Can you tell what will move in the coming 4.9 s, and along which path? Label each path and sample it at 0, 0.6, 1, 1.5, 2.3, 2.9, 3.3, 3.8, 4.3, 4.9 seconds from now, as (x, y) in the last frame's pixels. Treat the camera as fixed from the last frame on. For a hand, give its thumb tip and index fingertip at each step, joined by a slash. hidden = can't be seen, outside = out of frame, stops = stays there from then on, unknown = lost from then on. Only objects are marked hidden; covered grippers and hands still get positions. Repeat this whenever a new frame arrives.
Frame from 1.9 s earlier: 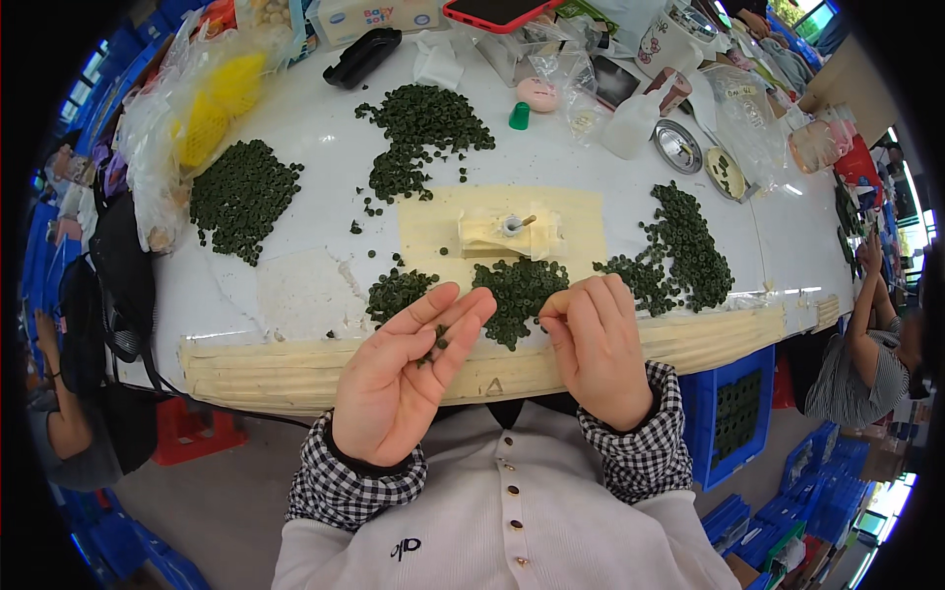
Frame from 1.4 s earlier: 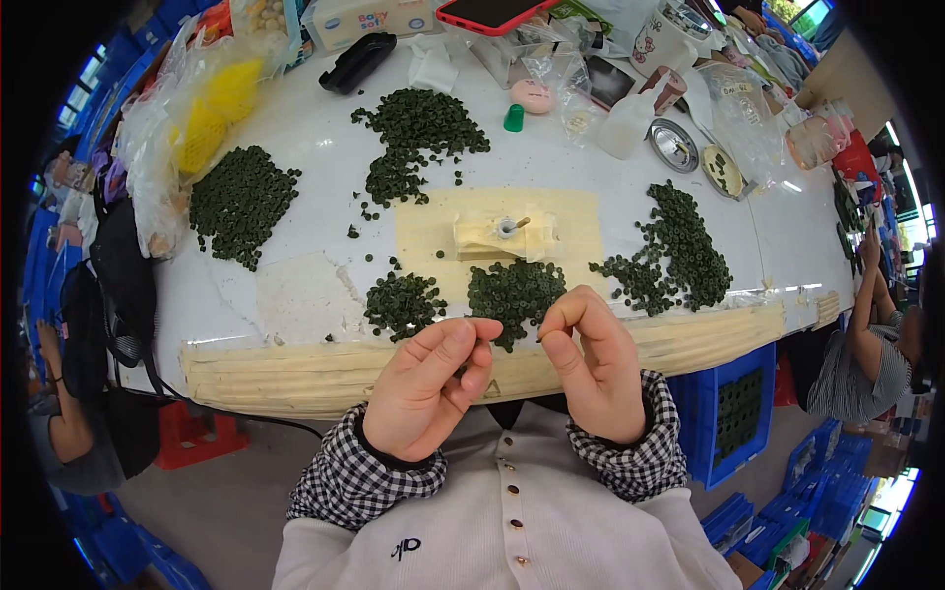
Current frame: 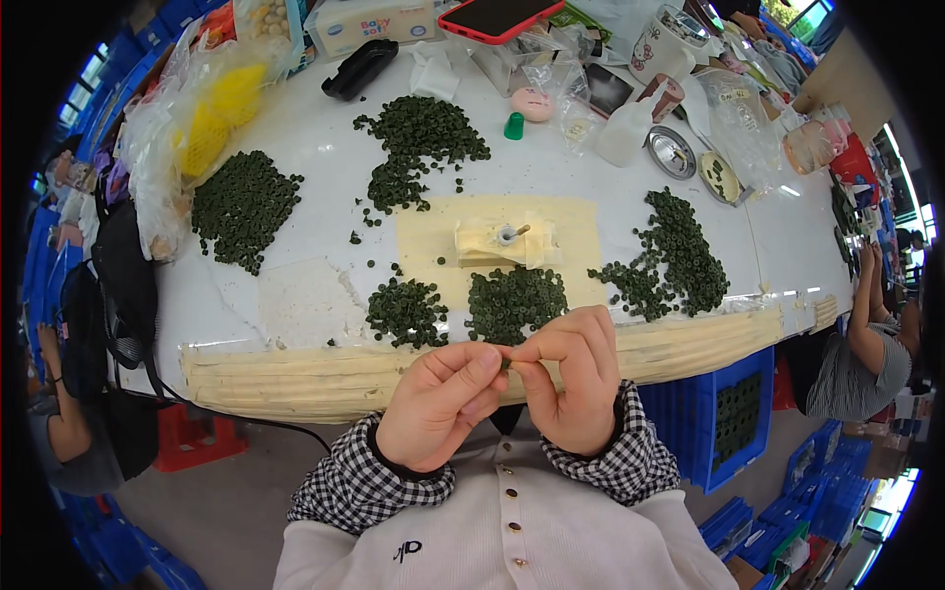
small dark green plastic cap: (505, 363) (493, 364) (508, 376) (508, 364) (508, 359) (507, 356) (505, 356) (487, 358) (450, 344) hidden
left hand: (483, 352)/(513, 353) (475, 353)/(509, 359) (489, 368)/(512, 366) (489, 357)/(500, 363) (495, 365)/(502, 358) (495, 363)/(502, 351) (494, 362)/(500, 352) (471, 365)/(475, 356) (438, 346)/(437, 337) (414, 327)/(412, 318)
right hand: (513, 356)/(525, 350) (510, 368)/(513, 358) (517, 378)/(525, 366) (518, 370)/(525, 353) (527, 365)/(520, 353) (525, 359)/(516, 343) (522, 360)/(515, 344) (505, 364)/(497, 345) (475, 358)/(476, 343) (470, 356)/(474, 340)

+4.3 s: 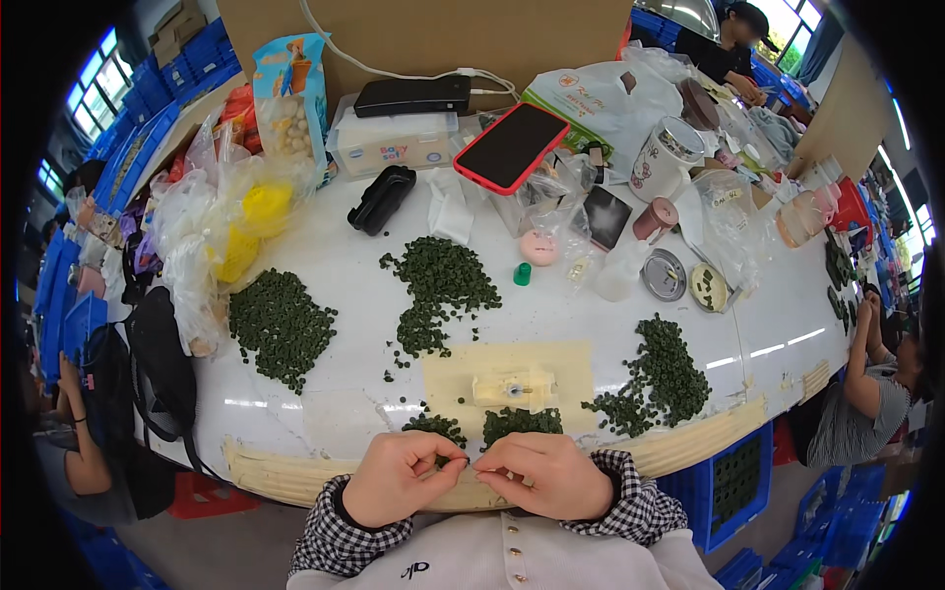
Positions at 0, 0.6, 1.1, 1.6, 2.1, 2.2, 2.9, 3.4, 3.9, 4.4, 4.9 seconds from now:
small dark green plastic cap: hidden hidden hidden hidden hidden hidden hidden (484, 459) (471, 447) (469, 444) (487, 447)
left hand: (459, 466)/(458, 459) (440, 450)/(437, 441) (386, 397)/(419, 379) (440, 403)/(499, 411) (468, 437)/(501, 432) (469, 443)/(498, 439) (472, 459)/(487, 459) (467, 458)/(483, 453) (456, 448)/(472, 439) (455, 444)/(470, 437) (473, 451)/(488, 436)
right hand: (488, 479)/(489, 468) (485, 477)/(488, 466) (479, 477)/(482, 459) (478, 470)/(464, 457) (501, 445)/(507, 432) (498, 447)/(504, 437) (503, 467)/(505, 457) (527, 475)/(530, 459) (559, 457)/(553, 440) (562, 460)/(554, 439) (539, 461)/(532, 451)

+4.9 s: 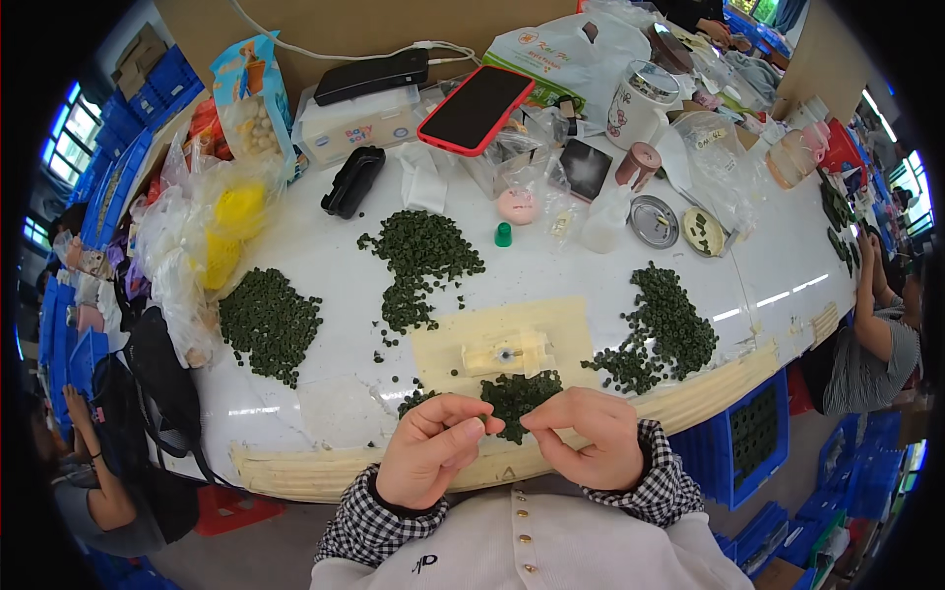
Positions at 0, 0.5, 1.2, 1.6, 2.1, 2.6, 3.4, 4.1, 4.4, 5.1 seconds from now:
left hand: (469, 425)/(483, 407) (470, 423)/(485, 410) (465, 414)/(478, 398) (466, 415)/(480, 399) (472, 412)/(485, 396) (465, 411)/(484, 397) (472, 417)/(487, 401) (479, 421)/(494, 414) (489, 434)/(503, 427) (491, 437)/(501, 426)
right hand: (540, 429)/(530, 418) (519, 429)/(509, 414) (517, 412)/(510, 399) (516, 413)/(514, 400) (513, 414)/(516, 402) (510, 416)/(514, 402) (515, 416)/(517, 403) (509, 424)/(505, 414) (511, 436)/(508, 422) (516, 432)/(508, 419)

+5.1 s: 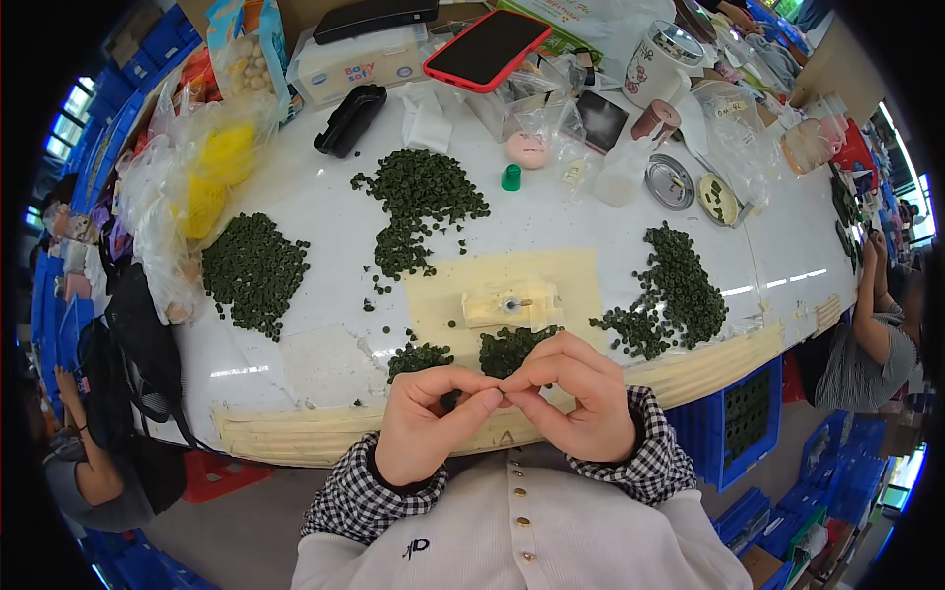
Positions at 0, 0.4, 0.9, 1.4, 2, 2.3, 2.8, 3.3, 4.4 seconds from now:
left hand: (492, 397)/(502, 386) (490, 404)/(496, 392) (420, 384)/(418, 375) (377, 365)/(385, 335) (451, 369)/(490, 369) (459, 381)/(482, 367) (459, 385)/(477, 367) (465, 385)/(483, 370) (478, 404)/(479, 383)
right hand: (520, 393)/(513, 378) (513, 400)/(511, 386) (535, 391)/(540, 380) (499, 398)/(497, 386) (554, 386)/(543, 366) (555, 384)/(546, 370) (546, 384)/(539, 371) (519, 394)/(514, 380) (519, 393)/(521, 381)

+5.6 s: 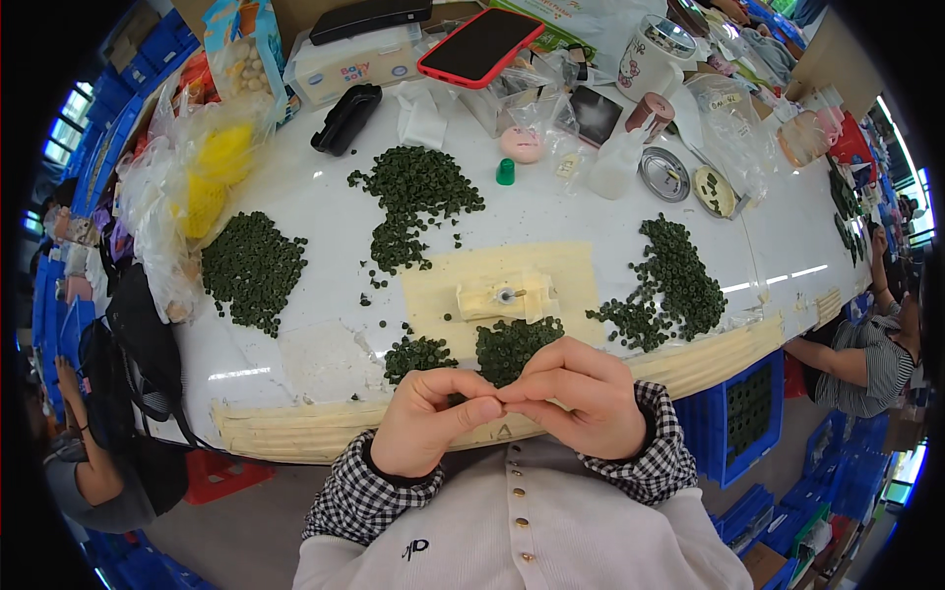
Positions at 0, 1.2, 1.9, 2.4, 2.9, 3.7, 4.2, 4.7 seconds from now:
left hand: (490, 408)/(495, 405) (491, 402)/(495, 398) (491, 404)/(492, 396) (490, 403)/(490, 391) (483, 405)/(483, 393) (381, 360)/(392, 329) (422, 348)/(464, 356) (457, 368)/(479, 358)
right hand: (514, 405)/(512, 389) (516, 401)/(510, 387) (518, 399)/(507, 381) (518, 394)/(507, 379) (514, 395)/(506, 382) (490, 389)/(496, 382) (526, 370)/(526, 359) (525, 378)/(517, 365)

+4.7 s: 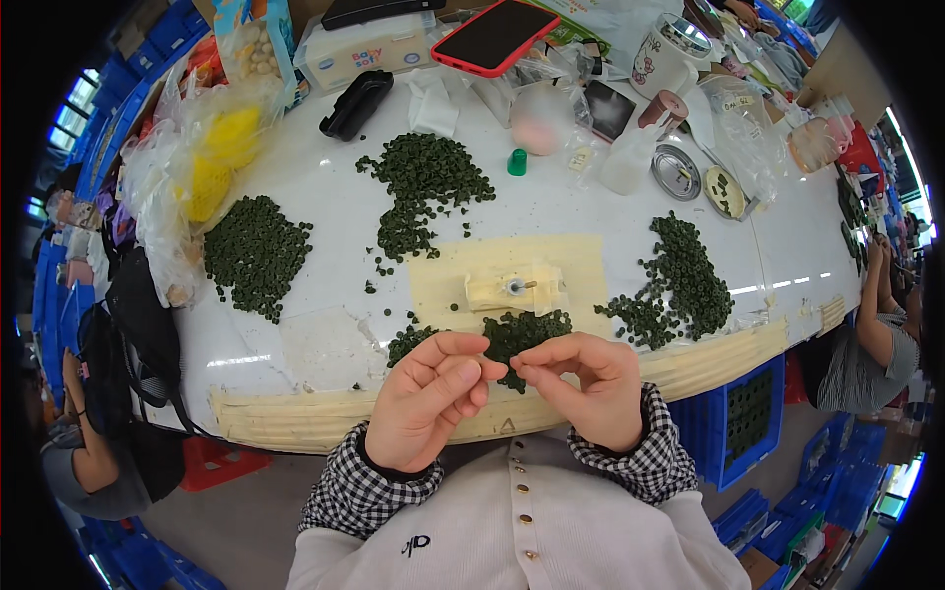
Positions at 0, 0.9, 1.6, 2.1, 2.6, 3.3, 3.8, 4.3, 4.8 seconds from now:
small dark green plastic cap: (518, 369) (508, 379) (498, 380) (498, 376) hidden hidden (500, 393) hidden hidden
left hand: (462, 359)/(485, 350) (466, 369)/(482, 363) (484, 391)/(487, 374) (484, 384)/(484, 368) (498, 400)/(505, 392) (495, 397)/(506, 387) (490, 401)/(495, 388) (413, 366)/(410, 345) (427, 354)/(456, 350)
right hand: (531, 372)/(523, 358) (521, 383)/(519, 368) (520, 381)/(523, 366) (514, 384)/(515, 372) (521, 403)/(521, 390) (523, 393)/(517, 380) (516, 396)/(515, 384) (526, 389)/(531, 381) (540, 373)/(537, 364)

